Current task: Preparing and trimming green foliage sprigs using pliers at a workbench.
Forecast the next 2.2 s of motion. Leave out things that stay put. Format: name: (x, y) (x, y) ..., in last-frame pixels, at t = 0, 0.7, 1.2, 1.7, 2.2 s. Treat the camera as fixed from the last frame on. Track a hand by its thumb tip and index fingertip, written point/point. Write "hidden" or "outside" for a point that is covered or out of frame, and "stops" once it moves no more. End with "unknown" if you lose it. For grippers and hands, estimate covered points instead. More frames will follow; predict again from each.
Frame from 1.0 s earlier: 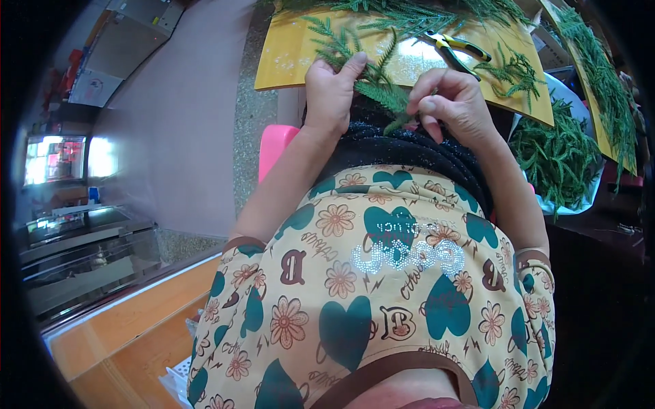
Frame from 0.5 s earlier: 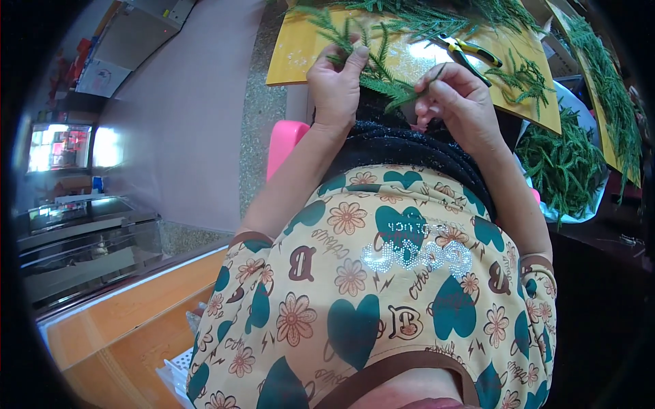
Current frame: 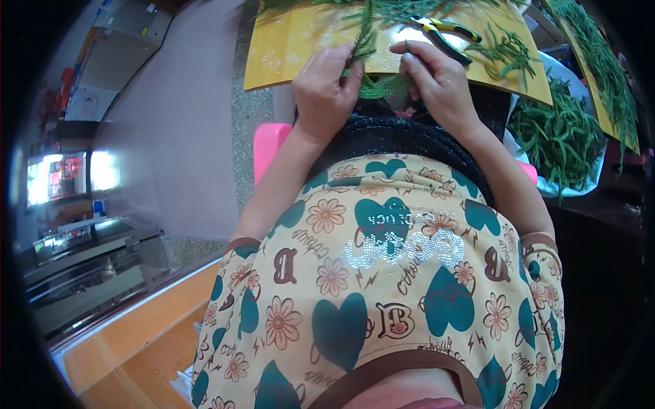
green foliage sprig with wire stem: (366, 74) (377, 74) (378, 79) (380, 78) (378, 88)
left hand: (356, 60)/(352, 46) (368, 70)/(368, 60) (378, 73)/(372, 76) (378, 67)/(378, 71) (380, 71)/(376, 67)
right hand: (406, 59)/(396, 51) (398, 74)/(395, 64) (395, 83)/(399, 77) (410, 83)/(404, 66) (407, 85)/(406, 79)

